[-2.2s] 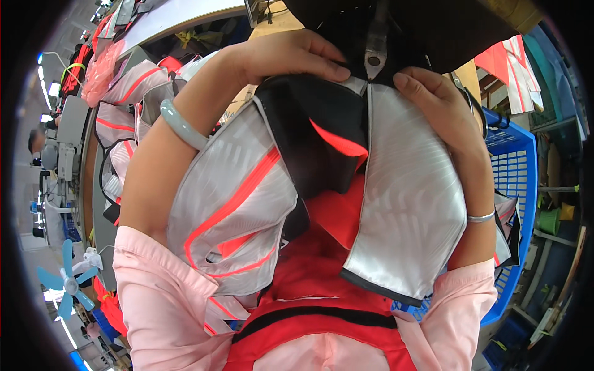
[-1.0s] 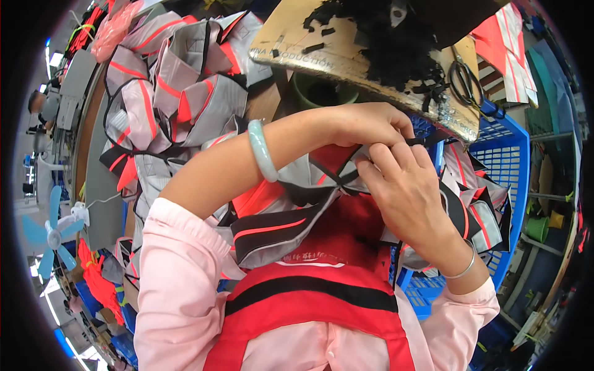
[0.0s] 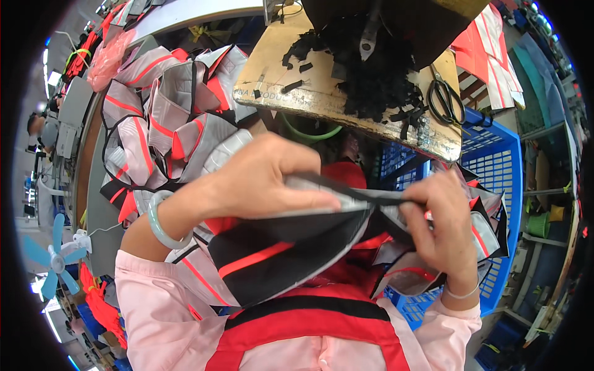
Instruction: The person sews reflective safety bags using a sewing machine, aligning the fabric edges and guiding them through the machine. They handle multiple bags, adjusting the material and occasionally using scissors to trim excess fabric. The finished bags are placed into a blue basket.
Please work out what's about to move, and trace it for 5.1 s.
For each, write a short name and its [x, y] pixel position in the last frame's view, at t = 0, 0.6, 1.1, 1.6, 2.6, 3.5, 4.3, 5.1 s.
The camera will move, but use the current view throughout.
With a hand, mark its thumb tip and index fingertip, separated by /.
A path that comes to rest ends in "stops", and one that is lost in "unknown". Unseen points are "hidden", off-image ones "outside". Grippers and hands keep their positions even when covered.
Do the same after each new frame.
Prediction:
silver and black bag piece with neon stripes: [394, 232] [396, 157] [393, 148] [394, 149] [521, 242] [471, 213] stops
silver and black bag piece with neon stripes: [274, 246] [285, 161] [282, 150] [281, 144] [323, 226] [328, 213] [333, 153] [324, 164]
left hand: [324, 206]/[298, 186] [323, 86]/[296, 78] [323, 70]/[306, 70] [323, 63]/[310, 66] [354, 210]/[354, 194] [311, 173]/[320, 165] [333, 66]/[328, 67] [305, 85]/[306, 86]
right hand: [404, 206]/[410, 199] [388, 92]/[392, 92] [388, 77]/[390, 78] [386, 70]/[387, 70] unknown

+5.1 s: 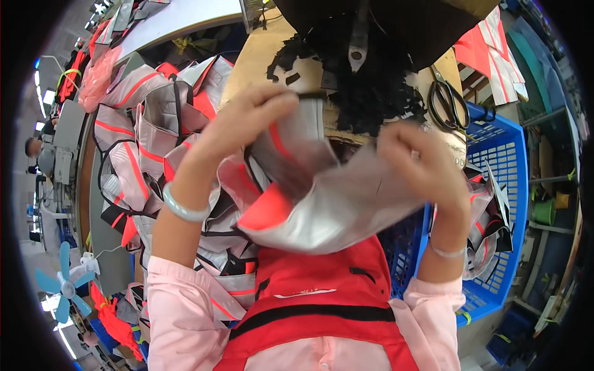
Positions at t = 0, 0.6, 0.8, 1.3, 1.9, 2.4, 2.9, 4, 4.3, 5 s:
black scissors: [445, 101] [455, 135] [389, 222] [361, 215] [443, 136] [451, 108] stops
silver and black bag piece with neon stripes: [320, 190] [324, 222] [324, 226] [316, 233] [320, 191] [310, 163] [316, 183] [295, 235] [304, 245] [330, 188]
left hand: [295, 102]/[297, 99] [304, 167]/[317, 155] [317, 163]/[330, 151] [329, 178]/[343, 168] [316, 103]/[319, 98] [336, 74]/[341, 70] [319, 139]/[330, 134] [301, 211]/[324, 183] [303, 210]/[315, 205] [342, 100]/[345, 107]
right hand: [392, 141]/[387, 139] [461, 160]/[460, 144] [376, 240]/[385, 205] [343, 247]/[365, 211] [438, 160]/[448, 151] [450, 118]/[464, 118] [367, 169]/[375, 120] [350, 211]/[346, 189] [346, 216]/[346, 211] [376, 109]/[376, 113]

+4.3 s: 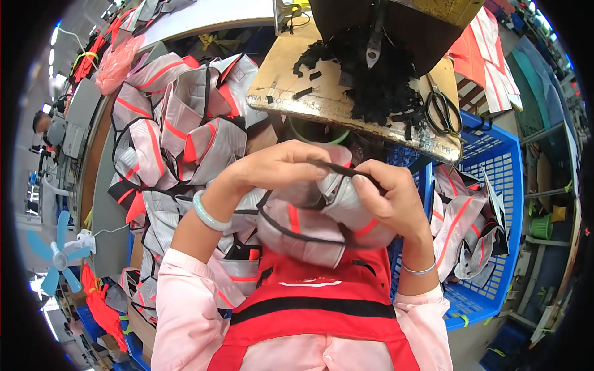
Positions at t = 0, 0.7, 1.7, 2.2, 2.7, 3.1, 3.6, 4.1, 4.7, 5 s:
silver and black bag piece with neon stripes: [320, 209] [343, 163] [339, 153] [335, 203] [350, 207] [349, 219] [357, 214] [349, 156] [350, 143] [352, 139]
left hand: [321, 177]/[331, 175] [355, 92]/[357, 100] [348, 72]/[349, 75] [371, 173]/[381, 163] [322, 174]/[334, 166] [364, 183]/[370, 174] [329, 163]/[348, 151] [347, 92]/[346, 92] [344, 76]/[342, 74] [340, 71]/[337, 65]
right hand: [358, 180]/[357, 178] [382, 100]/[382, 105] [385, 79]/[383, 83] [361, 186]/[365, 157] [393, 191]/[396, 179] [381, 182]/[384, 156] [386, 165]/[389, 161] [386, 96]/[386, 103] [384, 77]/[385, 86] [396, 77]/[396, 88]

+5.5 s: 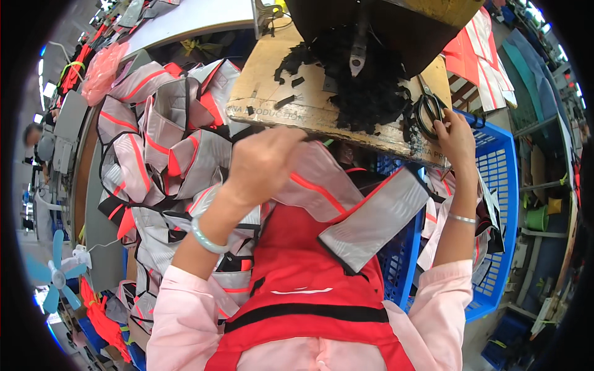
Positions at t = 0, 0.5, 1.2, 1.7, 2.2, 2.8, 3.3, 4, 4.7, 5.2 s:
black scissors: [430, 107] [422, 178] [378, 208] [435, 109] [428, 105] [433, 111] stops
silver and black bag piece with neon stripes: [343, 199] [338, 210] [324, 213] [320, 172] [326, 165] [319, 216] [341, 247] [524, 275] [433, 238] [433, 238]
left hand: [297, 145]/[298, 132] [332, 171]/[334, 157] [338, 171]/[341, 165] [318, 91]/[320, 83] [336, 77]/[336, 72] [305, 204]/[320, 201] [290, 308]/[300, 282] [220, 235]/[216, 219] [201, 227]/[201, 213] [259, 282]/[257, 277]
right hand: [439, 120]/[447, 117] [411, 200]/[419, 173] [374, 230]/[388, 209] [435, 121]/[448, 114] [435, 117]/[444, 108] [335, 215]/[329, 185] [353, 271]/[346, 258] unknown

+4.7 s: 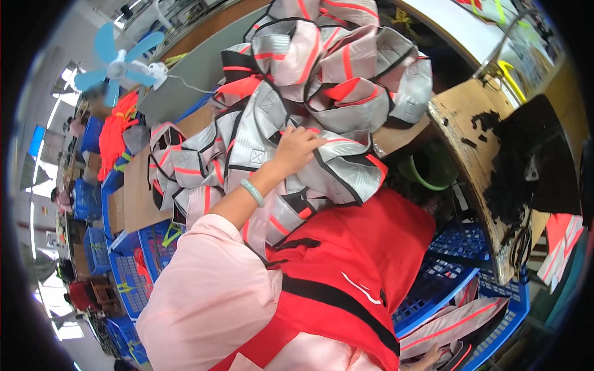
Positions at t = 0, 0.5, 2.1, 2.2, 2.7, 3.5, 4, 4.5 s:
silver bag piece with neon stripes and black binding: [297, 185] [295, 186] [288, 116] [293, 105] [285, 123] [300, 124] [321, 238] [331, 256]
left hand: [309, 151]/[323, 142] [301, 235]/[303, 229] [214, 19]/[202, 24] [241, 72]/[243, 67] [369, 215]/[370, 188] [174, 17]/[201, 8] [199, 161]/[202, 167] [260, 158]/[267, 166]
right hand: [432, 335]/[435, 340] [413, 234]/[418, 224] [348, 10]/[369, 32] [369, 24]/[382, 46] [304, 83]/[319, 84] [382, 185]/[390, 171] [392, 290]/[396, 285] [382, 302]/[385, 295]

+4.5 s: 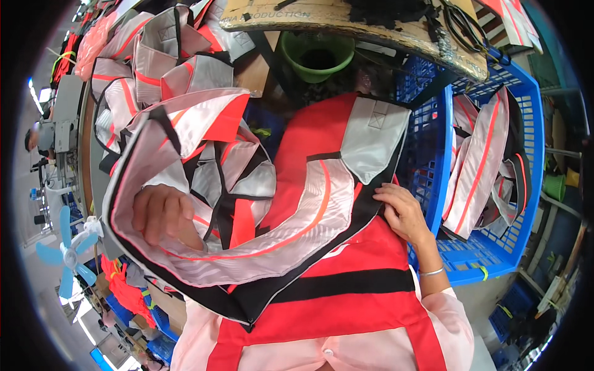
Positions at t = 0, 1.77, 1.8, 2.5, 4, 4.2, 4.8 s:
silver bag piece with neon stripes and black binding: [260, 232] [300, 63] [302, 61] [319, 34] [323, 140] [345, 188] [233, 155]
left hand: [135, 227]/[137, 231] [337, 20]/[346, 7] [337, 10]/[343, 0] outside [282, 142]/[282, 126] [286, 205]/[286, 191] [293, 201]/[286, 193]
right hand: [386, 205]/[380, 197] [389, 21]/[389, 13] [384, 13]/[384, 7] outside [368, 158]/[361, 149] [411, 215]/[411, 193] [319, 201]/[314, 186]

